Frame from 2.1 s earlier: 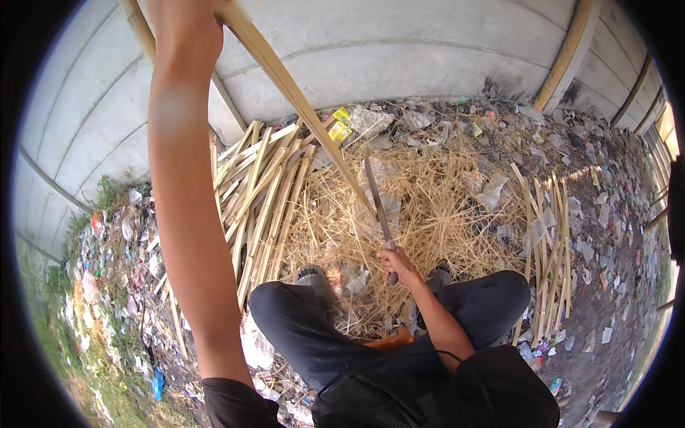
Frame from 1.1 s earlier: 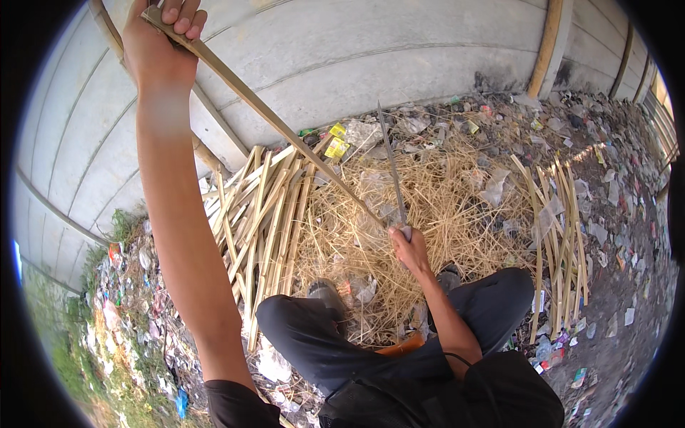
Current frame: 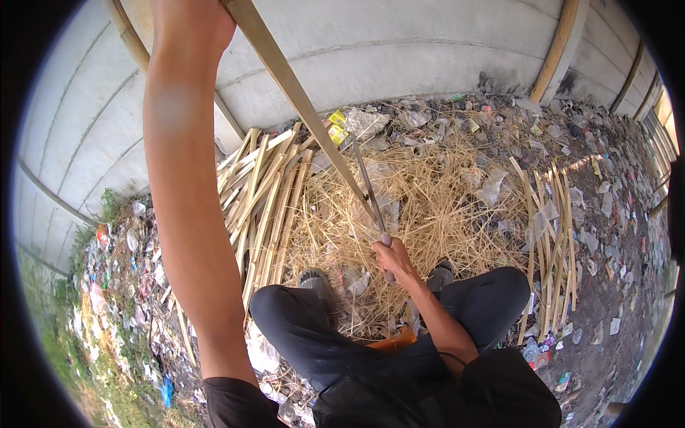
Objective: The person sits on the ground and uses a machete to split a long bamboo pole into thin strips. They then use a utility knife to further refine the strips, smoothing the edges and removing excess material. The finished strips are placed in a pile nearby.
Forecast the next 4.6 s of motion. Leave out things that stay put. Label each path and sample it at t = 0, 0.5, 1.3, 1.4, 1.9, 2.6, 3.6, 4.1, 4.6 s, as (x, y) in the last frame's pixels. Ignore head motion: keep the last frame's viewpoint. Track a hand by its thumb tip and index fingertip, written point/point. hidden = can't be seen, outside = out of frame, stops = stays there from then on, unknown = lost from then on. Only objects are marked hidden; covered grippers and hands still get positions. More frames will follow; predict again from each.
wide split bamboo slat: (302, 105) (296, 106) (278, 113) (277, 113) (256, 132) (265, 123) (281, 115) (281, 114) (258, 123)
machete: (375, 208) (371, 216) (365, 209) (355, 194) (385, 240) (386, 242) (381, 240) (389, 236) (380, 227)
right hand: (375, 246)/(380, 253) (372, 247)/(379, 255) (370, 251)/(377, 258) (362, 245)/(372, 255) (389, 267)/(393, 274) (375, 264)/(381, 270) (365, 267)/(370, 272) (372, 264)/(378, 268) (378, 259)/(382, 264)

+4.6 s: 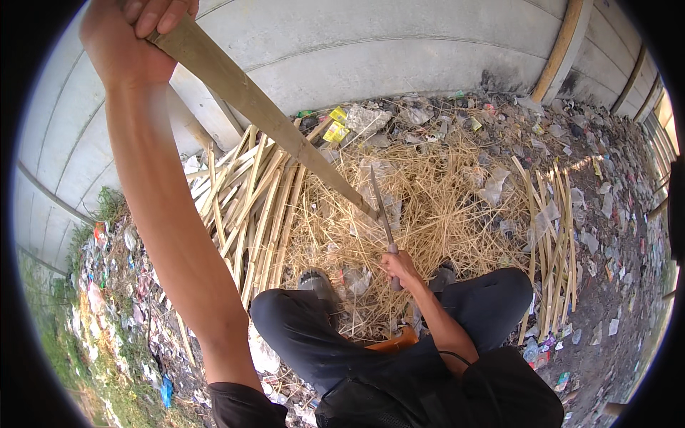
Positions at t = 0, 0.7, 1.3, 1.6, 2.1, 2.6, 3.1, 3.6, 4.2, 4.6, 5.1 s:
wide split bamboo slat: (265, 118) (268, 118) (279, 109) (287, 102) (287, 102) (283, 110) (277, 113) (271, 116) (275, 114) (284, 108) (269, 114)
machete: (385, 225) (382, 210) (409, 195) (378, 216) (369, 210) (436, 163) (397, 194) (392, 206) (384, 216) (390, 182) (412, 170)
right hand: (382, 257)/(386, 261) (371, 258)/(376, 264) (394, 248)/(400, 252) (374, 263)/(380, 267) (366, 262)/(373, 269) (387, 234)/(393, 241) (384, 241)/(389, 245) (385, 250)/(390, 253) (380, 258)/(385, 262) (376, 250)/(383, 257) (385, 236)/(393, 245)

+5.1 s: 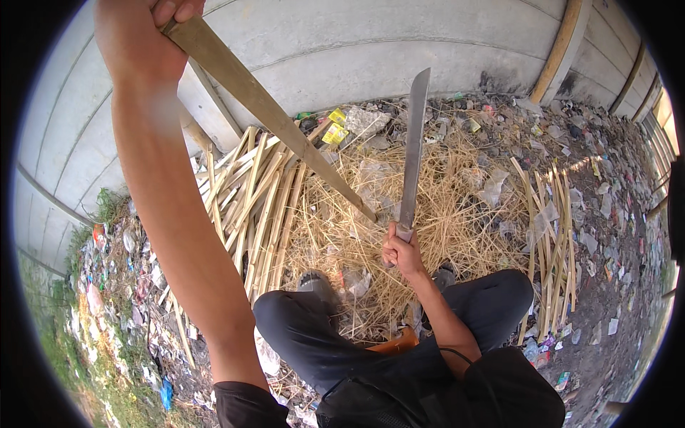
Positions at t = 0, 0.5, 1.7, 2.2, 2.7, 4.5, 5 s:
wide split bamboo slat: (272, 116) (256, 135) (246, 152) (298, 99) (311, 93) (309, 105) (271, 110)
machete: (412, 171) (388, 194) (391, 177) (384, 195) (436, 161) (384, 212) (385, 233)
right hand: (385, 238)/(393, 246) (381, 250)/(389, 257) (389, 243)/(398, 247) (389, 250)/(397, 253) (403, 230)/(409, 234) (379, 264)/(385, 266) (383, 271)/(389, 275)

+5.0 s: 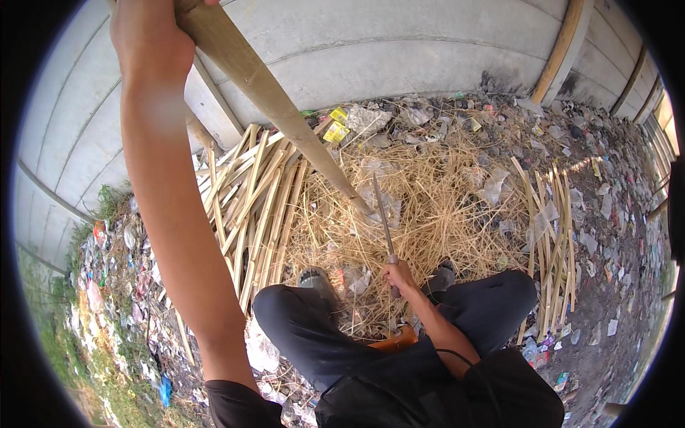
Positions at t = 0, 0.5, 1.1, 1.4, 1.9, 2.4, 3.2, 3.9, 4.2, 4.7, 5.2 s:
wide split bamboo slat: (276, 105) (250, 246) (347, 185) (437, 139) (408, 90) (322, 93) (327, 103) (316, 114) (304, 104) (308, 101) (302, 98)
machete: (386, 231) (434, 185) (515, 161) (549, 111) (467, 44) (515, 80) (388, 221) (387, 228) (389, 240) (401, 229) (397, 226)
right hand: (384, 269)/(389, 273) (410, 202)/(404, 211) (480, 151)/(474, 140) (503, 106)/(509, 109) (421, 70)/(432, 75) (481, 92)/(479, 110) (379, 247)/(385, 257) (379, 268)/(385, 276) (384, 271)/(390, 278) (390, 262)/(395, 270) (388, 262)/(393, 269)

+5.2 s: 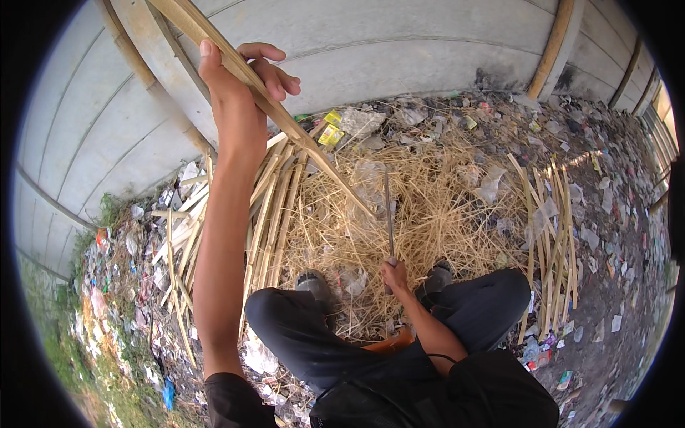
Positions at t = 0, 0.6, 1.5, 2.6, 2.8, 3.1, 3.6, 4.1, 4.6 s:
wide split bamboo slat: (272, 107) (278, 111) (262, 126) (277, 151) (282, 149) (281, 148) (272, 131) (261, 126) (443, 61)
machete: (390, 227) (388, 215) (385, 225) (481, 164) (502, 223) (488, 250) (474, 256) (473, 250) (473, 250)
blue utility knife: hidden hidden hidden hidden (458, 310) (458, 310) (469, 295) (490, 262) (537, 155)
left hand: (201, 47)/(272, 63) (189, 37)/(244, 71) (201, 50)/(222, 109) (165, 79)/(214, 115) (174, 70)/(215, 105) (172, 65)/(215, 103) (171, 72)/(239, 115) (197, 68)/(286, 124) (436, 1)/(442, 65)
right hand: (382, 263)/(387, 270) (379, 254)/(385, 262) (383, 265)/(389, 270) (487, 184)/(495, 184) (493, 244)/(498, 241) (476, 292)/(485, 286) (459, 300)/(466, 306) (492, 282)/(495, 288) (503, 135)/(508, 101)

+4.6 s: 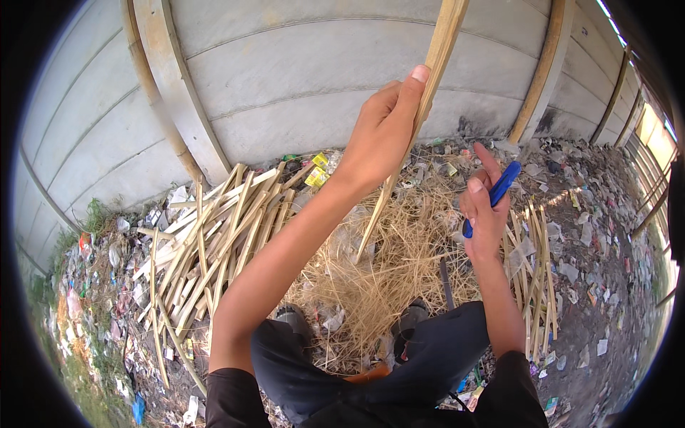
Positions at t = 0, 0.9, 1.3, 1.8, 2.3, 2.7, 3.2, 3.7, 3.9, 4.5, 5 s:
wide split bamboo slat: (417, 120) (471, 162) (352, 226) (342, 275) (362, 284) (353, 291) (338, 277) (345, 278) (344, 276) (348, 272) (349, 282)
blue utility knife: (495, 196) (516, 165) (458, 192) (435, 217) (430, 220) (417, 230) (412, 222) (394, 248) (369, 267) (362, 264) (403, 225)
left hand: (416, 69)/(418, 123) (367, 242)/(362, 200) (292, 304)/(275, 289) (318, 368)/(298, 361) (339, 374)/(314, 362) (347, 336)/(323, 300) (348, 306)/(343, 297) (354, 300)/(354, 288) (352, 299)/(352, 287) (355, 297)/(351, 286) (356, 306)/(353, 299)
right hand: (470, 181)/(477, 150) (530, 135)/(502, 111) (464, 163)/(444, 158) (424, 209)/(415, 200) (416, 214)/(406, 211) (399, 231)/(392, 226) (416, 232)/(413, 220) (391, 262)/(395, 252) (377, 284)/(378, 270) (370, 284)/(370, 268) (403, 236)/(406, 223)

